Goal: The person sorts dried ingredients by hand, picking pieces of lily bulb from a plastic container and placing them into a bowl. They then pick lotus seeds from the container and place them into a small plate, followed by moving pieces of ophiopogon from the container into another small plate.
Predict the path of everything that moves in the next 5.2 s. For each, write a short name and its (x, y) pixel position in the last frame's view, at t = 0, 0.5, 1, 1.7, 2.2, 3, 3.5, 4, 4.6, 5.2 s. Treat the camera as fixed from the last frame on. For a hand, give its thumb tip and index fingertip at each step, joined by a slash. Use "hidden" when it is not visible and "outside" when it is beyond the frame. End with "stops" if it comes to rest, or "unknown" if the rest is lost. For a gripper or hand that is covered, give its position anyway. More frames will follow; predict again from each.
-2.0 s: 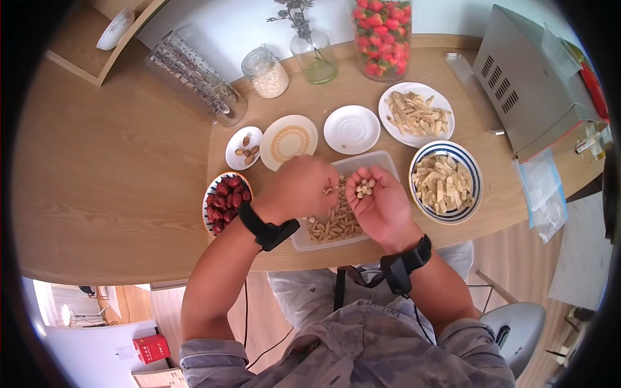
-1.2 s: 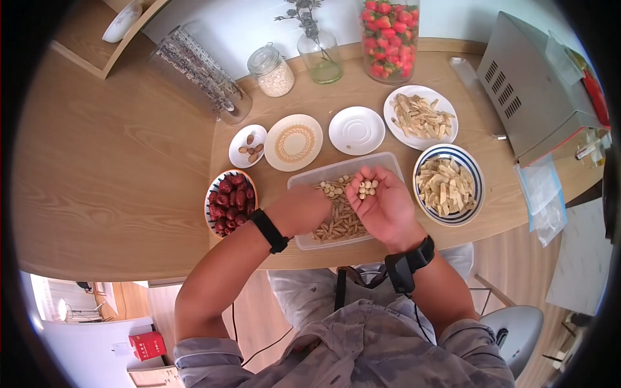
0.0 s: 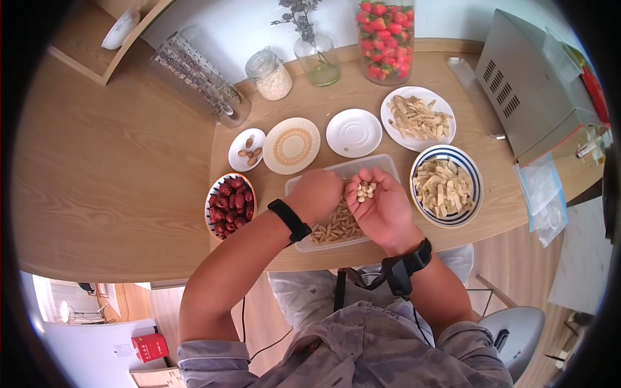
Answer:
left hand: (334, 198)/(331, 195) (332, 199)/(332, 192) (327, 192)/(330, 182) (326, 200)/(326, 195) (323, 200)/(329, 191) (334, 196)/(326, 193) (362, 163)/(357, 158) (339, 162)/(333, 159) (323, 207)/(321, 206) (335, 188)/(337, 180)

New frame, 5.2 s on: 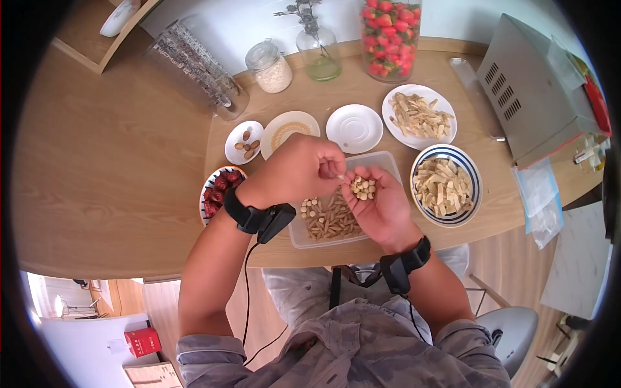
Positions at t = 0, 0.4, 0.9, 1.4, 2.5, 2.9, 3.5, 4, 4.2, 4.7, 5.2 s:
left hand: (337, 184)/(338, 175) (317, 196)/(317, 189) (309, 201)/(310, 198) (307, 196)/(307, 194) (314, 203)/(309, 204) (313, 206)/(308, 205) (356, 181)/(359, 172) (318, 219)/(322, 214) (320, 221)/(323, 217) (323, 217)/(324, 211) (352, 183)/(350, 175)

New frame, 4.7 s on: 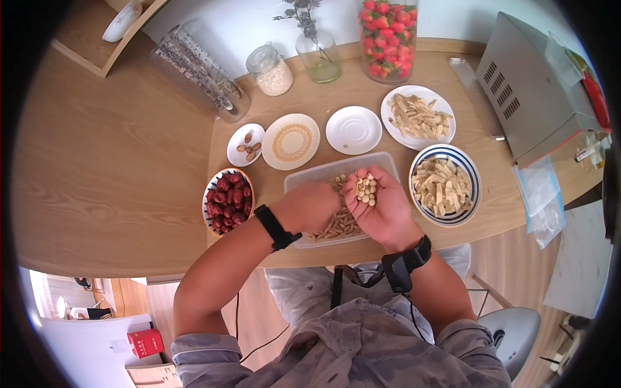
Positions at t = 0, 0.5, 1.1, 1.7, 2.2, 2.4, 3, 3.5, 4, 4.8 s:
handful of lotus seeds: (366, 189) (362, 189) (362, 189) (361, 190) (372, 163) (358, 130) (355, 115) (358, 135) (353, 129) (353, 129)
left hand: (323, 218)/(324, 211) (349, 183)/(348, 175) (311, 218)/(311, 219) (319, 196)/(322, 188) (296, 167)/(292, 171) (279, 193)/(277, 195) (290, 206)/(290, 208) stops
right hand: (371, 166)/(364, 174) (370, 167)/(353, 169) (370, 167)/(358, 171) (370, 167)/(358, 171) (371, 142)/(362, 150) (345, 114)/(341, 120) (351, 124)/(354, 118) (348, 128)/(350, 120) (339, 164)/(341, 163) (372, 202)/(368, 197)

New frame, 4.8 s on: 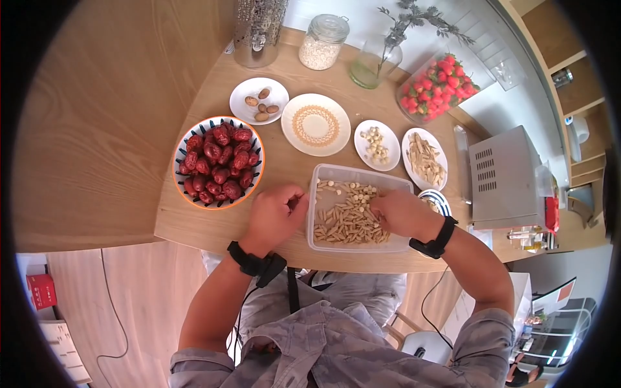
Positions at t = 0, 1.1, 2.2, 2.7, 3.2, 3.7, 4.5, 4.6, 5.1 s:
left hand: (306, 198)/(300, 201) (306, 199)/(300, 201) (305, 199)/(300, 199) (300, 187)/(296, 193) (384, 210)/(378, 208) (366, 215)/(368, 211) (391, 240)/(396, 224) (392, 234)/(395, 218) (400, 228)/(397, 213)
right hand: (383, 220)/(381, 214) (387, 213)/(388, 211) (401, 197)/(399, 193) (389, 218)/(390, 220) (391, 220)/(389, 218) (387, 219)/(386, 216) (450, 200)/(446, 204) (448, 201)/(445, 206) (447, 206)/(449, 215)

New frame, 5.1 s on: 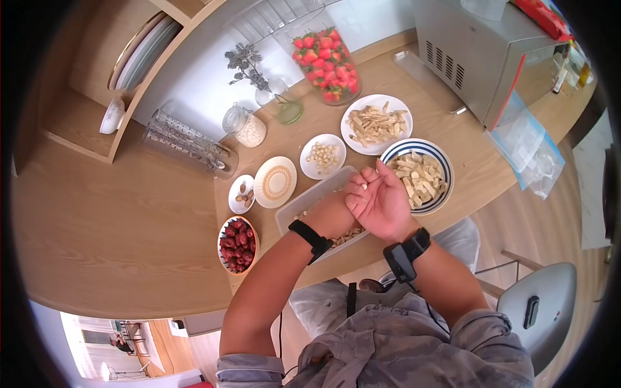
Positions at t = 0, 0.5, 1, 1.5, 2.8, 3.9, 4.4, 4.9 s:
handful of lotus seeds: (364, 186) (346, 193) (353, 190) (353, 191) (351, 195) (344, 195) (363, 190) (359, 192)
left hand: (369, 209)/(365, 196) (326, 195)/(325, 193) (325, 205)/(327, 199) (333, 210)/(333, 201) (321, 210)/(322, 208) (321, 198)/(315, 191) (339, 203)/(333, 200) (348, 200)/(347, 199)
right hand: (379, 161)/(370, 174) (356, 165)/(340, 175) (369, 160)/(354, 173) (368, 159)/(353, 173) (357, 163)/(347, 179) (350, 166)/(334, 178) (366, 159)/(364, 179) (363, 160)/(358, 179)

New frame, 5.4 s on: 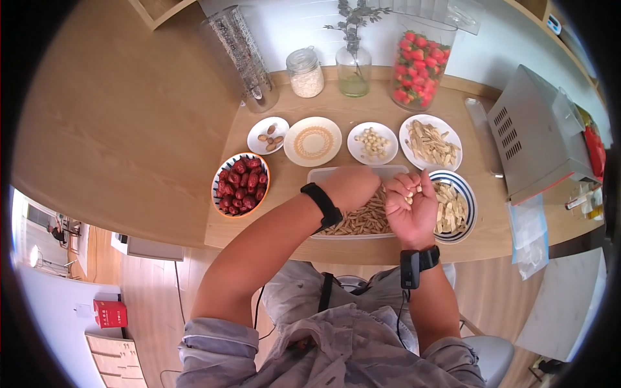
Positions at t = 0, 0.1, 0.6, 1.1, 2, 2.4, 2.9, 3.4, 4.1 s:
handful of lotus seeds: (410, 196) (406, 193) (408, 194) (402, 192) (393, 190) (399, 192) stops
left hand: (370, 192)/(364, 191) (371, 185)/(366, 181) (375, 171)/(371, 171) (394, 194)/(386, 196) (390, 171)/(387, 165) (366, 189)/(360, 187) (361, 193)/(360, 191) (351, 197)/(354, 193) (367, 193)/(356, 192)
right hand: (428, 170)/(421, 184) (420, 169)/(411, 179) (423, 169)/(418, 180) (427, 172)/(424, 189) (410, 169)/(396, 167) (415, 170)/(406, 174) stops

